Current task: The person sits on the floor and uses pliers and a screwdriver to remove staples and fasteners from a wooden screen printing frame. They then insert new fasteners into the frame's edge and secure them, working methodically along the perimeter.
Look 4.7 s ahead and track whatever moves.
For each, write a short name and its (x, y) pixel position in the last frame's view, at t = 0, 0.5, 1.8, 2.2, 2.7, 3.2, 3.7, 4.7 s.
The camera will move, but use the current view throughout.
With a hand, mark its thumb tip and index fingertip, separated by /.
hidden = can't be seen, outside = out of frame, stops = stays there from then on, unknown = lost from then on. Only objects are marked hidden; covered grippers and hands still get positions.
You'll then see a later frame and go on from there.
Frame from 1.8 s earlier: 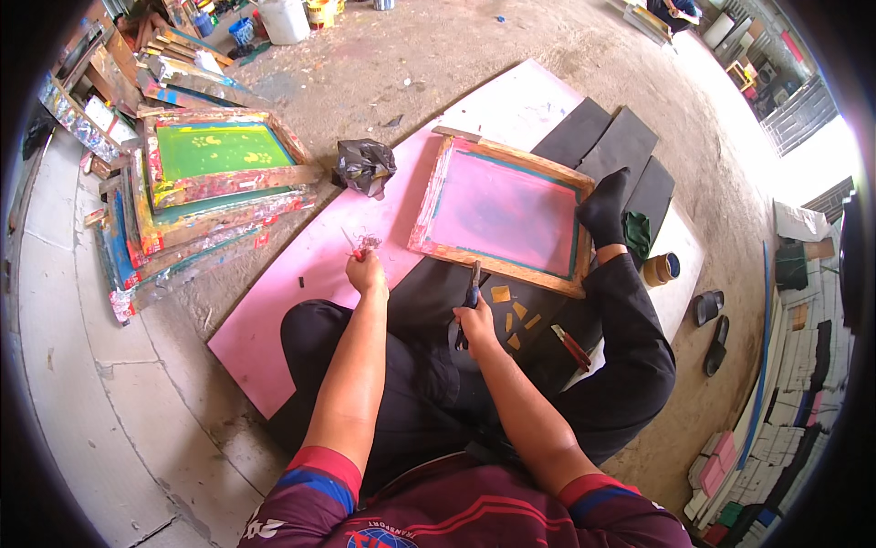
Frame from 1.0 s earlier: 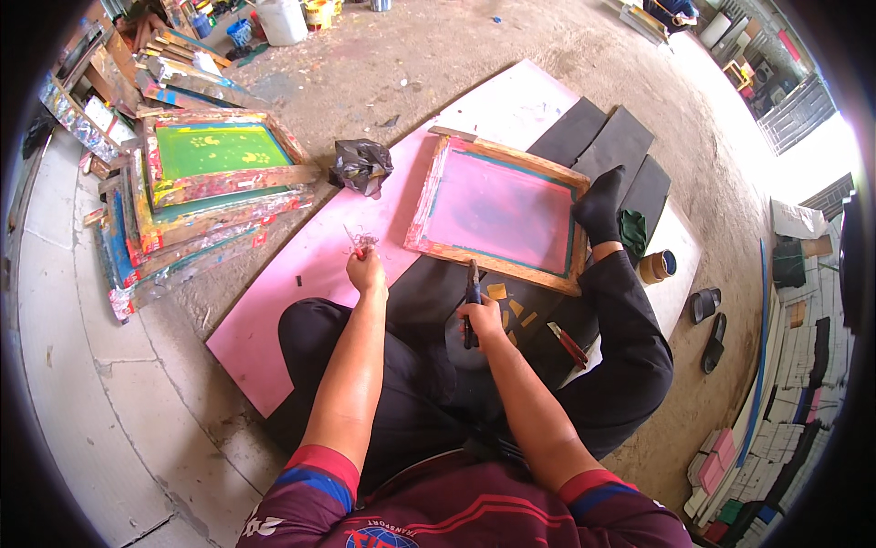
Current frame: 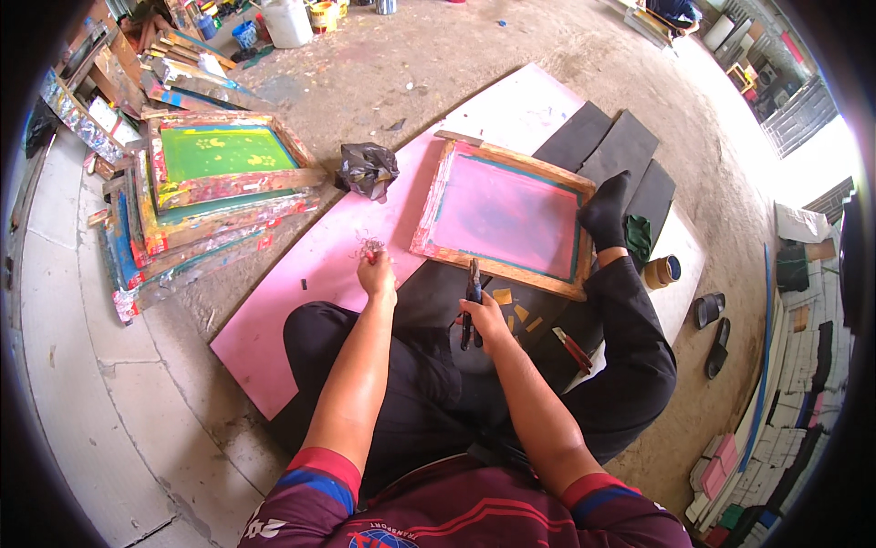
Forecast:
dark-handled pliers: (472, 290) (471, 286) (446, 297) (451, 296) (448, 296) (460, 293) (461, 286) (464, 294)
small red-handled screwdriver: (371, 255) (372, 253) (414, 257) (417, 259) (354, 257) (350, 255) (373, 250) (395, 252)
left hand: (383, 245)/(383, 256) (382, 242)/(385, 254) (432, 256)/(428, 266) (432, 257)/(427, 267) (371, 244)/(372, 251) (361, 246)/(358, 246) (386, 245)/(386, 249) (410, 248)/(411, 255)
right hand: (460, 300)/(463, 300) (456, 290)/(460, 293) (441, 317)/(437, 302) (444, 314)/(445, 298) (442, 316)/(442, 301) (449, 307)/(452, 301) (443, 297)/(449, 293) (454, 306)/(455, 299)

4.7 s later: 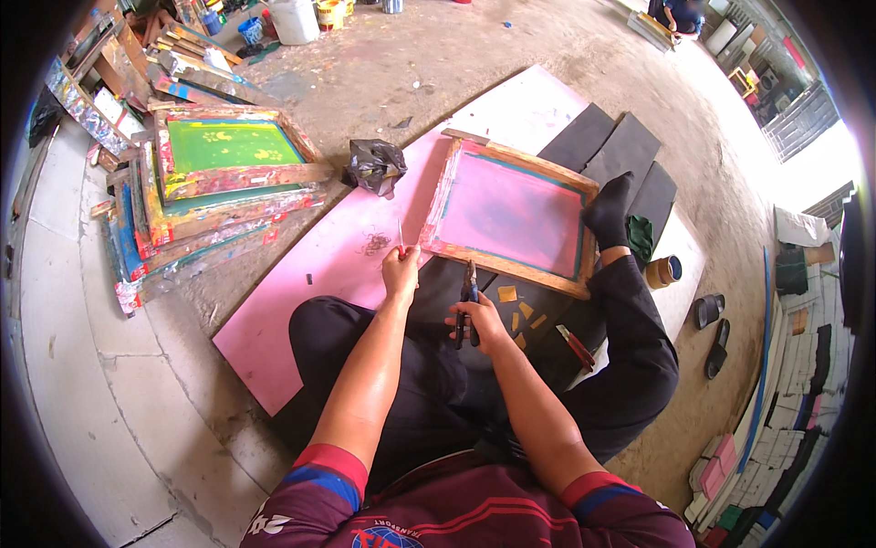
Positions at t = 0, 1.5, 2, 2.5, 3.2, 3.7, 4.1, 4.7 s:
dark-handled pliers: (469, 290) (476, 282) (466, 286) (416, 274) (406, 275) (411, 276) (479, 279) (497, 278)
small red-handled screwdriver: (401, 248) (407, 249) (423, 249) (376, 235) (375, 234) (372, 238) (385, 240) (399, 249)
left hand: (417, 244)/(417, 252) (421, 246)/(420, 252) (437, 248)/(442, 253) (393, 238)/(397, 244) (393, 234)/(387, 246) (392, 237)/(380, 252) (403, 237)/(390, 258) (415, 250)/(399, 264)
right hand: (460, 302)/(460, 296) (470, 286)/(467, 304) (469, 301)/(460, 297) (422, 291)/(411, 287) (413, 291)/(409, 289) (417, 290)/(417, 292) (483, 295)/(482, 295) (501, 293)/(503, 291)

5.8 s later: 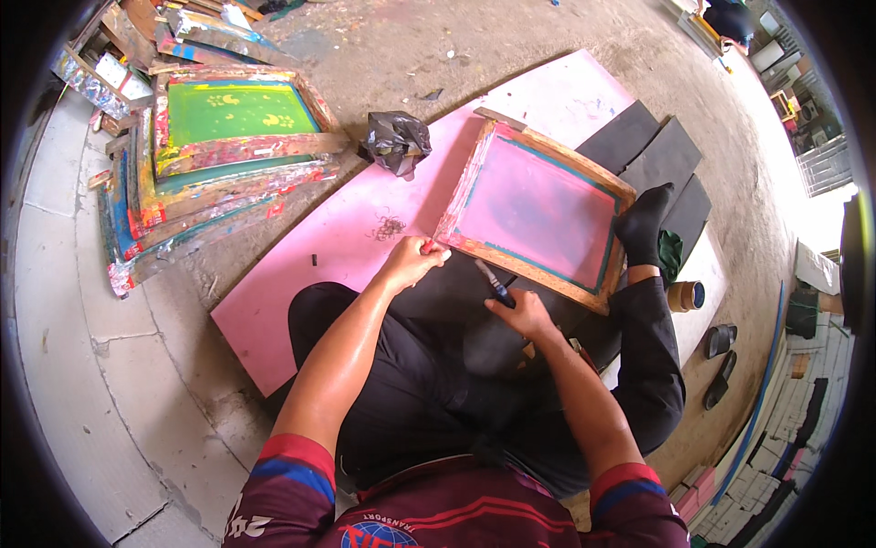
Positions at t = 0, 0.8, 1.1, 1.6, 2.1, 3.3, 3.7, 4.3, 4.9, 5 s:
dark-handled pliers: (498, 288) (492, 283) (501, 278) (499, 278) (467, 289) (497, 274) (496, 275) (494, 275) (467, 283) (466, 283)
small red-handled screwdriver: (430, 244) (398, 227) (394, 225) (405, 227) (432, 247) (408, 233) (397, 228) (392, 228) (428, 243) (427, 243)
left hand: (447, 251)/(438, 262) (412, 227)/(400, 231) (409, 226)/(397, 233) (419, 230)/(404, 238) (450, 256)/(444, 264) (419, 239)/(407, 241) (403, 235)/(395, 236) (400, 235)/(390, 238) (446, 253)/(442, 262) (444, 252)/(441, 261)
right hand: (488, 301)/(507, 308) (489, 297)/(486, 302) (500, 286)/(496, 290) (494, 286)/(507, 294) (463, 307)/(478, 310) (502, 288)/(514, 274) (500, 288)/(510, 275) (497, 289)/(510, 282) (465, 301)/(475, 296) (464, 301)/(473, 297)

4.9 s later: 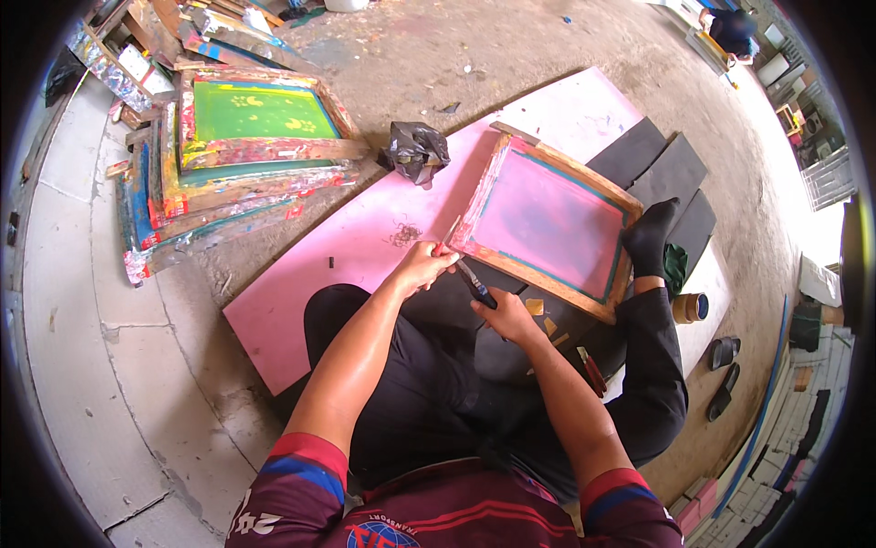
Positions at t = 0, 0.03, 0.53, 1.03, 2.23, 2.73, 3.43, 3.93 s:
dark-handled pliers: (476, 286) (475, 286) (501, 275) (499, 271) (497, 279) (502, 273) (501, 278) (493, 275)
small red-handled screwdriver: (439, 247) (438, 246) (402, 225) (400, 225) (403, 223) (406, 229) (418, 232) (421, 232)
left hand: (457, 256)/(453, 265) (455, 255)/(451, 264) (414, 227)/(406, 236) (413, 225)/(402, 233) (420, 227)/(417, 230) (417, 230)/(407, 237) (434, 235)/(421, 246) (436, 234)/(423, 244)
right hand: (474, 304)/(484, 300) (473, 304)/(482, 301) (499, 285)/(498, 284) (496, 285)/(507, 276) (496, 293)/(494, 289) (501, 283)/(510, 276) (498, 292)/(506, 277) (489, 287)/(498, 269)

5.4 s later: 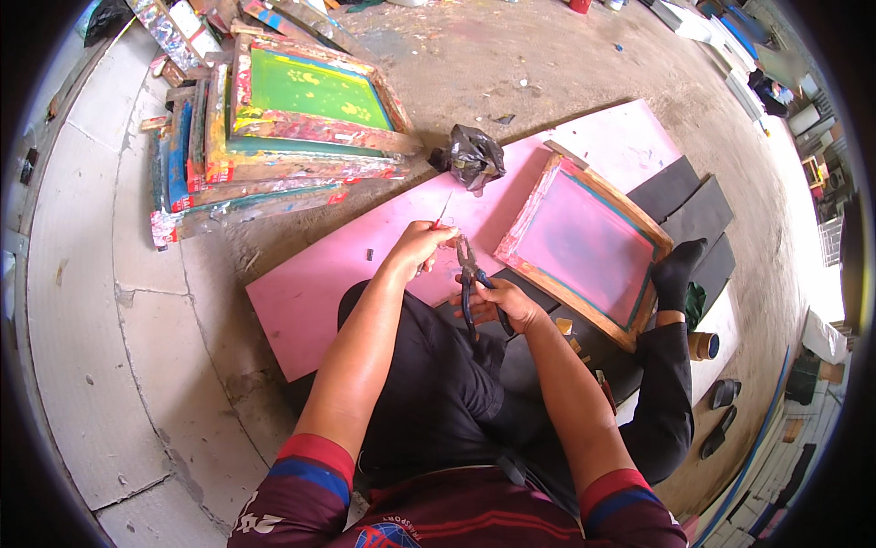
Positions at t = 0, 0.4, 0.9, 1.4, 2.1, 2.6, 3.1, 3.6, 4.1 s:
dark-handled pliers: (471, 271) (455, 266) (458, 272) (524, 292) (524, 289) stops
small red-handled screwdriver: (437, 223) (426, 222) (431, 230) (464, 247) (463, 247) (464, 249) (464, 246) (470, 252) (472, 252)
left hand: (453, 230)/(455, 238) (443, 224)/(435, 237) (446, 234)/(437, 248) (469, 257)/(464, 261) (464, 256)/(456, 255) (465, 256)/(457, 255) (466, 256)/(458, 254) (473, 258)/(465, 262) (472, 259)/(465, 261)
right hand: (476, 283)/(459, 280) (460, 276)/(446, 278) (457, 284)/(456, 288) (518, 306)/(517, 309) (517, 301)/(525, 306) (521, 301)/(535, 297) (520, 298)/(536, 295) (520, 299)/(533, 294) (511, 298)/(523, 295)

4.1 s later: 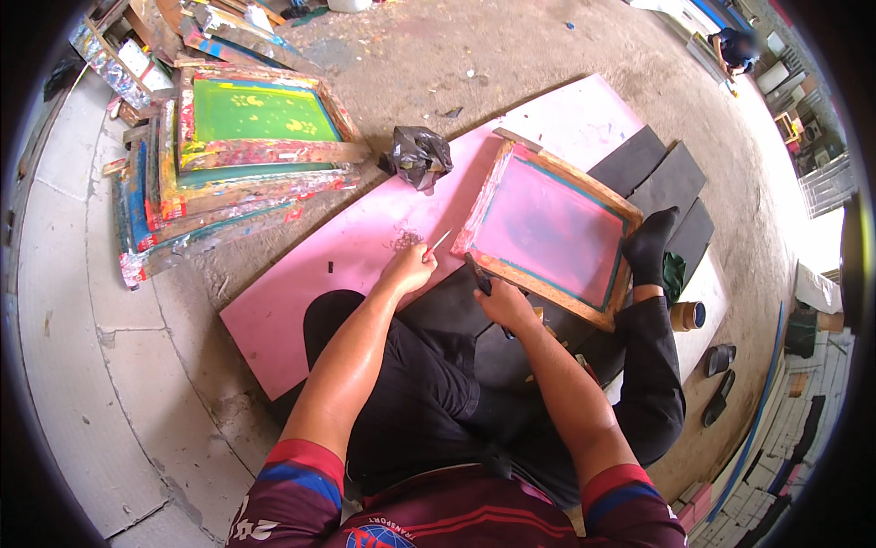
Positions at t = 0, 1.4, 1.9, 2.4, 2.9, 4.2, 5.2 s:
dark-handled pliers: (482, 279) (457, 294) (467, 285) (488, 278) (487, 282) (471, 305) (463, 308)
small red-handled screwdriver: (430, 251) (432, 248) (414, 245) (401, 240) (407, 240) (400, 238) (479, 287)
left hand: (430, 259)/(424, 261) (443, 256)/(438, 263) (429, 248)/(420, 253) (408, 246)/(398, 245) (413, 247)/(403, 245) (414, 241)/(402, 248) (457, 259)/(454, 256)
right hand: (474, 292)/(488, 288) (453, 300)/(445, 309) (468, 294)/(465, 300) (489, 282)/(483, 287) (480, 292)/(489, 297) (467, 323)/(485, 299) (479, 300)/(488, 289)

